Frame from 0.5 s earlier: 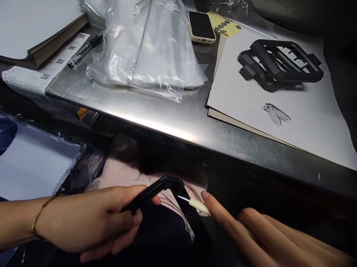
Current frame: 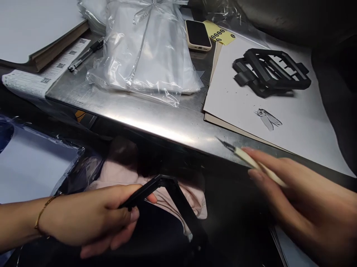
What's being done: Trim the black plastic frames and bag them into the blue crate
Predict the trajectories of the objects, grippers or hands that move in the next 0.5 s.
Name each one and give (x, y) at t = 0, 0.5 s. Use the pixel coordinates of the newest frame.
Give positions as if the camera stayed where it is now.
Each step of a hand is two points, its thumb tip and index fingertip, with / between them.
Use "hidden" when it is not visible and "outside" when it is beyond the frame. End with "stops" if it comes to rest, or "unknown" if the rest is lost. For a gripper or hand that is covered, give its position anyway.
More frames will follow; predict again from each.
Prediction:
cream-handled craft knife: (255, 165) (254, 149)
right hand: (256, 163)/(244, 142) (185, 200)/(174, 190)

